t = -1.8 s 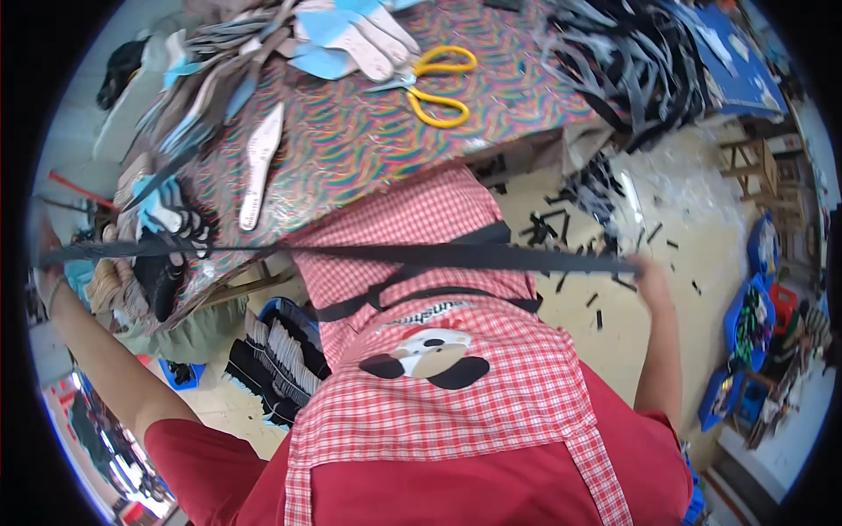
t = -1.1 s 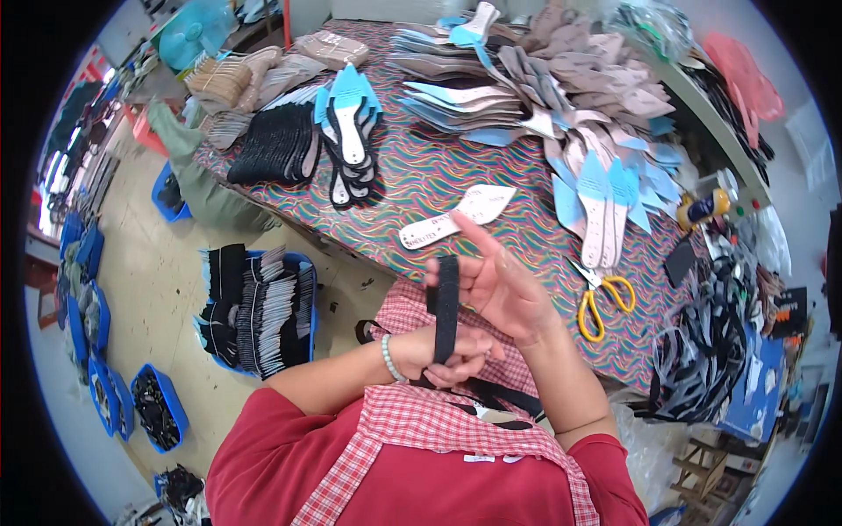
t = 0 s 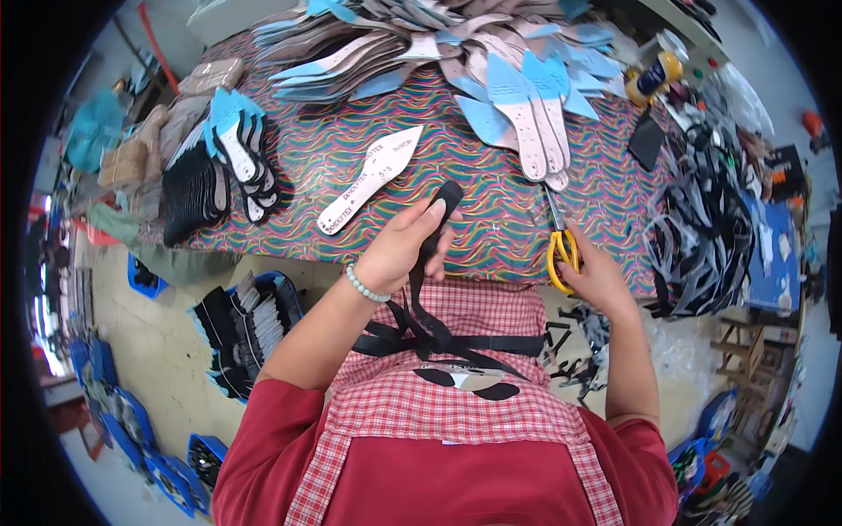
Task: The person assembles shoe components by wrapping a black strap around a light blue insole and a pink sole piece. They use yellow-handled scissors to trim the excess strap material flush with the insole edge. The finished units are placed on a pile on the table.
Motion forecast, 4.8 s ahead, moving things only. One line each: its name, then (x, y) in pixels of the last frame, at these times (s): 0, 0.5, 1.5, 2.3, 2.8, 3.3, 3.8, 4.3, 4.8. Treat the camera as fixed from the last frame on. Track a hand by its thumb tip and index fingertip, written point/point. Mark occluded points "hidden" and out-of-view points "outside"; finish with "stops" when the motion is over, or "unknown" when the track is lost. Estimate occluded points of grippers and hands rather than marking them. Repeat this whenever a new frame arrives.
long black strap: (429, 243) (536, 236) (508, 258) (457, 261) (442, 290) (441, 258) (453, 219) (452, 275) (460, 249)
yellow-handled scissors: (559, 239) (557, 329) (598, 211) stops
pink insole with blue toe: (371, 178) (371, 178) (371, 178) (404, 234) (410, 233) (395, 256) (423, 206) (434, 194) (366, 195)
left hand: (443, 209)/(461, 219) (528, 240)/(531, 242) (511, 244)/(505, 216) (411, 216)/(416, 204) (427, 209)/(449, 186) (390, 227)/(428, 183) (436, 179)/(426, 148) (438, 205)/(431, 182) (392, 188)/(422, 205)
right hand: (561, 268)/(573, 226) (536, 350)/(550, 309) (520, 248)/(520, 213) (442, 218)/(446, 206) (441, 225)/(435, 209) (442, 280)/(444, 261) (443, 254)/(457, 250) (453, 205)/(452, 213) (472, 243)/(470, 205)

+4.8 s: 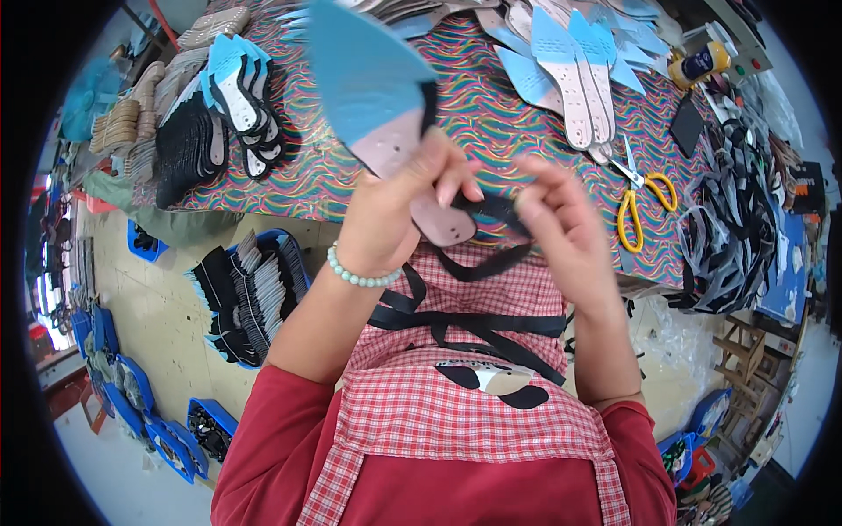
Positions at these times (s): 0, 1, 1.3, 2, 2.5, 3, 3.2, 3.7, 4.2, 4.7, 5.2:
long black strap: (507, 217) (519, 296) (566, 197) (526, 211) (480, 200) (427, 271) (471, 229) (499, 214) (475, 184) (514, 187) (491, 229)
yellow-handled scissors: (639, 191) (639, 191) (639, 191) (639, 191) (639, 191) (639, 191) (639, 203) (548, 253) (506, 310) (568, 248) (560, 249)
pink insole with blue toe: (395, 142) (502, 210) (489, 211) (463, 169) (408, 173) (357, 208) (417, 184) (436, 204) (394, 228) (451, 208) (426, 201)
left hand: (430, 135)/(465, 159) (492, 237)/(510, 196) (506, 231)/(526, 204) (429, 104)/(494, 122) (473, 170)/(484, 158) (389, 212)/(397, 201) (439, 166)/(447, 164) (450, 164)/(460, 167) (409, 184)/(447, 180) (470, 173)/(490, 166) (438, 171)/(456, 169)
right hand: (517, 211)/(516, 166) (551, 219)/(537, 179) (591, 189)/(602, 140) (487, 211)/(504, 195) (493, 217)/(489, 209) (591, 200)/(596, 172) (635, 218)/(656, 186) (513, 266)/(530, 211) (482, 343)/(494, 256) (531, 270)/(543, 198) (509, 277)/(526, 209)

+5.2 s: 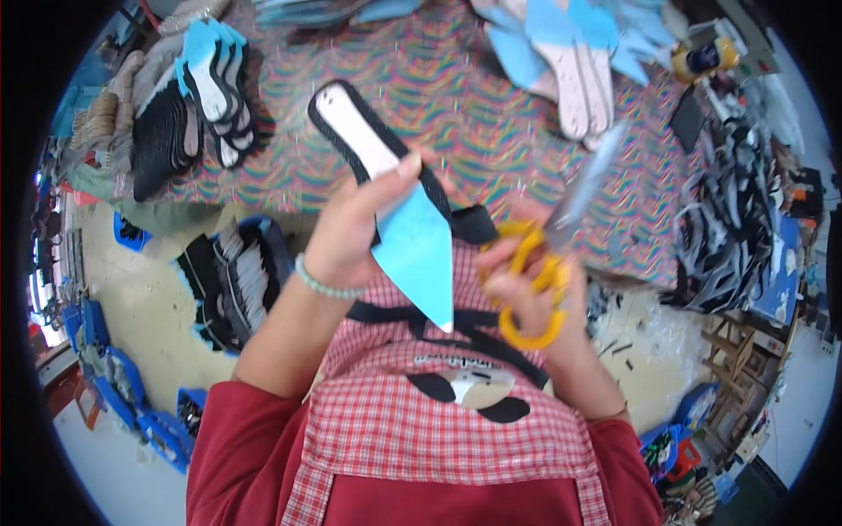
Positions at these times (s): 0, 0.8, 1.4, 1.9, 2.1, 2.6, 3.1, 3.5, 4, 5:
long black strap: (471, 225) (466, 187) (491, 199) (527, 169) stops
yellow-handled scissors: (546, 252) (545, 297) (572, 271) (637, 200) stops
pink insole with blue toe: (395, 197) (389, 201) (412, 172) (454, 187) (445, 194) (449, 223) (480, 214) (436, 183) (203, 87) (213, 82)
pale insole with printed text: hidden hidden hidden hidden hidden hidden hidden hidden outside (449, 77)
left hand: (410, 162)/(432, 158) (399, 170)/(428, 166) (441, 140)/(459, 146) (494, 213)/(502, 213) (444, 174)/(443, 164) (415, 178)/(414, 75) (447, 89)/(488, 137) (362, 70)/(487, 80) (220, 123)/(224, 115) outside
right hand: (488, 280)/(510, 204) (497, 308)/(522, 218) (540, 272)/(571, 222) (509, 246)/(493, 247) (471, 233)/(475, 222) (451, 199)/(439, 178) (467, 195)/(433, 246) (455, 189)/(440, 169) (482, 45)/outside (448, 126)/(491, 67)

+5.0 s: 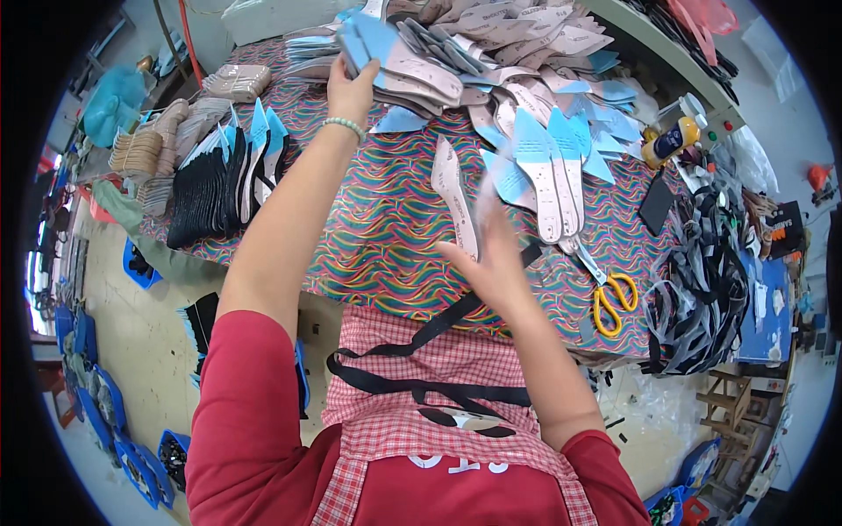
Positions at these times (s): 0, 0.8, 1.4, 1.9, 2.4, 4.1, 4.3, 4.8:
long black strap: (441, 323) (441, 323) (451, 320) (418, 310) (410, 304) (374, 397) (362, 376) (435, 322)
pink insole with blue toe: (401, 59) (449, 226) (423, 194) (421, 197) (395, 210) (446, 310) (395, 287) (383, 299)
bunch of pink and blue insoles: (404, 72) (454, 179) (459, 170) (438, 166) stops
pale insole with printed text: (454, 197) (438, 214) stops
left hand: (378, 59)/(358, 51) (402, 104)/(378, 86) (419, 268)/(431, 217) (437, 202)/(407, 149) (411, 201)/(389, 176) (444, 305)/(446, 256) (373, 292)/(391, 240) (378, 285)/(411, 254)
right hand: (451, 239)/(485, 190) (419, 296)/(451, 238) (516, 267)/(524, 269) (473, 198)/(471, 190) (449, 183)/(443, 179) (479, 289)/(469, 273) (445, 268)/(433, 247) (425, 337)/(420, 327)

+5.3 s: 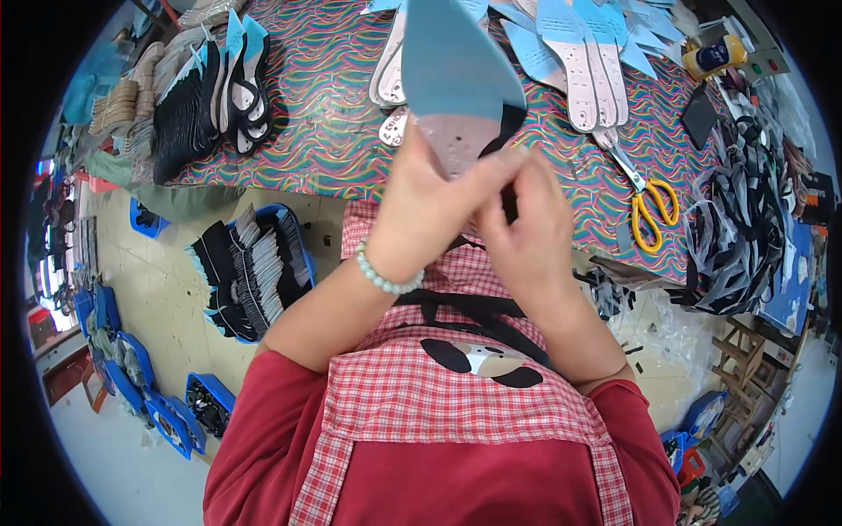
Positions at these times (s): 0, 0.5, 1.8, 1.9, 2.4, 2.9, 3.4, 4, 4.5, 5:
long black strap: (508, 197) (480, 222) (441, 243) (447, 240) (440, 242) (473, 183) (493, 213) (439, 267) (336, 286) (554, 142)
yellow-handled scissors: (643, 193) (643, 193) (643, 193) (643, 193) (643, 193) (643, 193) (643, 193) (643, 193) (644, 195) (567, 288)
pink insole with blue toe: (460, 125) (462, 122) (450, 136) (479, 158) (464, 190) (409, 184) (414, 169) (349, 168) (130, 172) (477, 145)
left hand: (499, 144)/(478, 104) (476, 148)/(502, 149) (433, 170)/(437, 134) (429, 160)/(433, 128) (465, 217)/(465, 184) (430, 160)/(448, 120) (379, 102)/(458, 109) (444, 166)/(459, 152) (134, 159)/(145, 137) (503, 97)/(535, 105)
right hand: (486, 174)/(502, 170) (510, 122)/(490, 121) (542, 190)/(552, 133) (539, 194)/(548, 142) (518, 214)/(518, 169) (463, 184)/(477, 164) (457, 203)/(476, 185) (450, 192)/(456, 177) (643, 219)/(660, 191) (532, 306)/(565, 225)

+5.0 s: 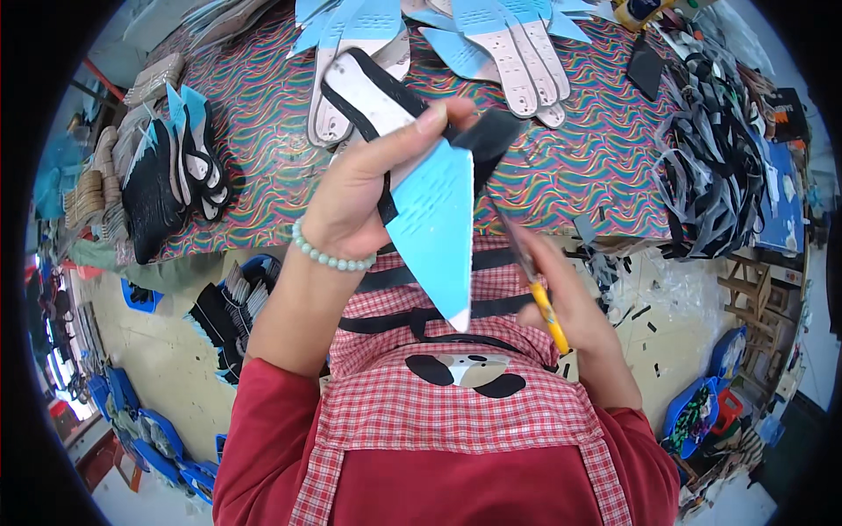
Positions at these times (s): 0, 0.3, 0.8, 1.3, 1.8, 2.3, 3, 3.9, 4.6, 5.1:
long black strap: (489, 141) (458, 177) (449, 269) (449, 269) (433, 236) (368, 255) (436, 243) (451, 224) (444, 223) (420, 183)
yellow-handled scissors: (537, 283) (487, 241) (599, 172) stops
pink insole with blue toe: (414, 164) (387, 186) (429, 165) (417, 272) (248, 98) stops
pink insole with blue toe: (345, 59) (345, 59) (345, 59) (345, 59) (345, 59) (341, 64) (339, 73) (378, 202) (385, 203) (346, 201)
bunch of pink and blue insoles: (359, 53) (359, 53) (359, 53) (359, 53) (359, 53) (347, 73) (322, 118) (322, 118) (322, 118) hidden
left hand: (419, 114)/(458, 111) (389, 140)/(419, 141) (457, 149)/(476, 145) (303, 240)/(394, 180) (316, 150)/(309, 119) (323, 43)/(328, 41) (380, 77)/(345, 39) (366, 177)/(388, 157) (401, 193)/(406, 176) (349, 172)/(405, 112)
right hand: (510, 306)/(526, 218) (470, 273)/(481, 196) (499, 205)/(493, 205) (416, 282)/(406, 287) (437, 134)/(436, 127) (373, 140)/(360, 126) (458, 29)/(429, 25) (448, 184)/(441, 173) (437, 171)/(442, 160) (439, 203)/(418, 182)

